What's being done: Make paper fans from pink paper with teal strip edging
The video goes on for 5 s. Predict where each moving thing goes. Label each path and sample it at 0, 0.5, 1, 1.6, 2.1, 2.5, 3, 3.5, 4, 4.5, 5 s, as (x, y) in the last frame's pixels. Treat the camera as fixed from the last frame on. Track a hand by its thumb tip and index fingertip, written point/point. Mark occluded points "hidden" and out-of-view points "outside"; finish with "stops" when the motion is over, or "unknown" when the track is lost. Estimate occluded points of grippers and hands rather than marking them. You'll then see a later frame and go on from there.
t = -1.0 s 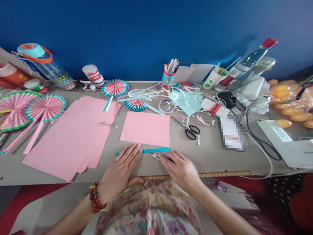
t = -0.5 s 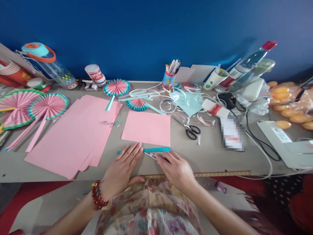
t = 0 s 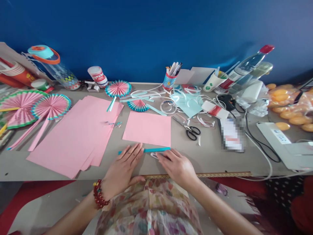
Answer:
white craft knife: (158, 158) (155, 158) (154, 159) (150, 159) (148, 159) (147, 159) (146, 159) (146, 159) (144, 158) stops
left hand: (145, 178)/(145, 149) (145, 177)/(144, 149) (139, 179)/(139, 150) (140, 179)/(139, 149) (131, 178)/(132, 152) (131, 181)/(132, 152) (131, 181)/(132, 152) (129, 180)/(130, 152) (122, 177)/(124, 155) (120, 177)/(123, 154) (117, 176)/(120, 154)
right hand: (161, 159)/(156, 155) (157, 161)/(154, 156) (158, 160)/(153, 155) (153, 162)/(148, 156) (153, 161)/(148, 156) (149, 161)/(146, 156) (150, 162)/(145, 157) (148, 162)/(144, 158) (147, 161)/(143, 157) stops

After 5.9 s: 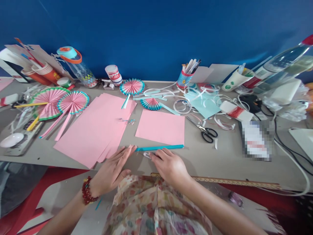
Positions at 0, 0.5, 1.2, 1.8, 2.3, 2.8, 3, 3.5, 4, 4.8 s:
folded teal paper strip: (156, 148) (156, 147) (157, 149) (156, 149) (157, 149) (156, 149) (156, 149) (158, 150) (157, 151) (170, 93)
white craft knife: (152, 157) (150, 157) (148, 157) (147, 157) (147, 157) (148, 166) (165, 159) (205, 149) (211, 149) (211, 149)
left hand: (129, 168)/(132, 149) (123, 164)/(126, 147) (123, 164)/(125, 146) (122, 162)/(123, 143) (121, 161)/(122, 141) (123, 160)/(125, 141) (132, 155)/(136, 144) (136, 150)/(138, 151) (136, 150)/(141, 152) (146, 92)/(145, 93)
right hand: (155, 159)/(150, 156) (154, 159)/(149, 155) (152, 160)/(148, 155) (151, 159)/(146, 155) (151, 159)/(146, 155) (152, 167)/(147, 164) (172, 163)/(164, 154) (204, 146)/(201, 140) (183, 151)/(176, 149) (192, 150)/(189, 151)

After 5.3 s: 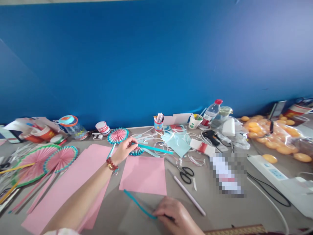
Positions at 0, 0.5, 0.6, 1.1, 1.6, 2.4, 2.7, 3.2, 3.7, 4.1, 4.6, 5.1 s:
folded teal paper strip: (154, 149) (144, 162) (144, 166) (141, 195) (144, 199) (135, 183) (123, 179) (130, 193) (131, 195) (132, 196) (130, 195) (130, 196)
thin teal paper strip: (139, 206) (141, 175) stops
white craft knife: (188, 194) (188, 194) (188, 194) (188, 194) (188, 194) (188, 194) (188, 194) (188, 194) (184, 191) (187, 190) (173, 205) (170, 203)
left hand: (137, 145)/(137, 144) (121, 159)/(121, 160) (121, 163)/(122, 164) (121, 192)/(122, 193) (142, 200)/(146, 198) (135, 187)/(132, 188) (124, 177)/(123, 177) (112, 185)/(101, 174) (143, 206)/(149, 196) (143, 200)/(147, 197) (142, 199)/(145, 198) (143, 199)/(147, 194)
right hand: (159, 215)/(153, 217) (160, 173)/(155, 173) (162, 172)/(158, 168) (166, 197)/(162, 197) (162, 205)/(158, 201) (154, 199)/(155, 190) (143, 205)/(143, 198) (155, 203)/(150, 204) (174, 186)/(175, 183) (186, 190)/(182, 185) (176, 206)/(168, 200) (174, 203)/(166, 199)

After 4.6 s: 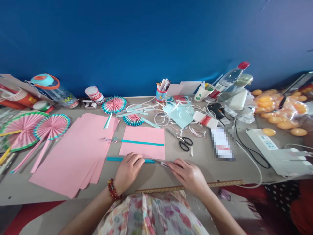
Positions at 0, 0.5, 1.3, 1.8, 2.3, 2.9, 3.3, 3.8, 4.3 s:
white craft knife: (170, 167) (169, 165) (166, 166) (163, 166) (163, 168) (160, 168) (158, 168) (153, 169) (153, 171)
left hand: (142, 163)/(145, 162) (143, 162)/(147, 159) (151, 191)/(153, 162) unknown
right hand: (174, 169)/(167, 164) (172, 166)/(165, 163) (171, 166)/(163, 163) (170, 167)/(163, 164) (167, 168)/(162, 165) (166, 168)/(159, 162) (164, 168)/(158, 163) (160, 170)/(155, 163) (161, 169)/(154, 165)

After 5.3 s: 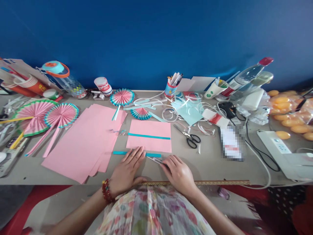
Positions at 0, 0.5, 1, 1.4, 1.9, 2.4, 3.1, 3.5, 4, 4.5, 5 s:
folded teal paper strip: (137, 154) (137, 154) (138, 154) (139, 154) (144, 153) stops
white craft knife: (161, 163) (157, 163) (156, 162) (154, 162) (158, 161) (159, 161) (156, 161) (153, 161) (149, 160) (147, 161) (145, 160)
right hand: (162, 163)/(162, 166) (158, 163)/(157, 165) (157, 162)/(156, 165) (155, 162)/(154, 165) (159, 161)/(159, 164) (161, 161)/(160, 165) (156, 161)/(156, 164) (154, 161)/(153, 165) (150, 161)/(150, 164) (147, 160)/(147, 163) (145, 160)/(146, 163)

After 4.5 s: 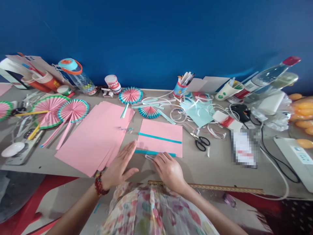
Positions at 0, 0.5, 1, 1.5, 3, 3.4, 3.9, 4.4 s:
white craft knife: (155, 161) (153, 160) (150, 160) (149, 160) (146, 159) stops
left hand: (138, 168)/(137, 145) (138, 176)/(139, 150) (135, 172)/(135, 148) (125, 161)/(130, 146) (122, 157)/(125, 140) (122, 156)/(126, 139) (127, 150)/(139, 144) (130, 149)/(135, 152)
right hand: (154, 160)/(154, 163) (153, 159)/(153, 162) (149, 161)/(150, 162) (149, 159)/(150, 162) (147, 160)/(148, 162) stops

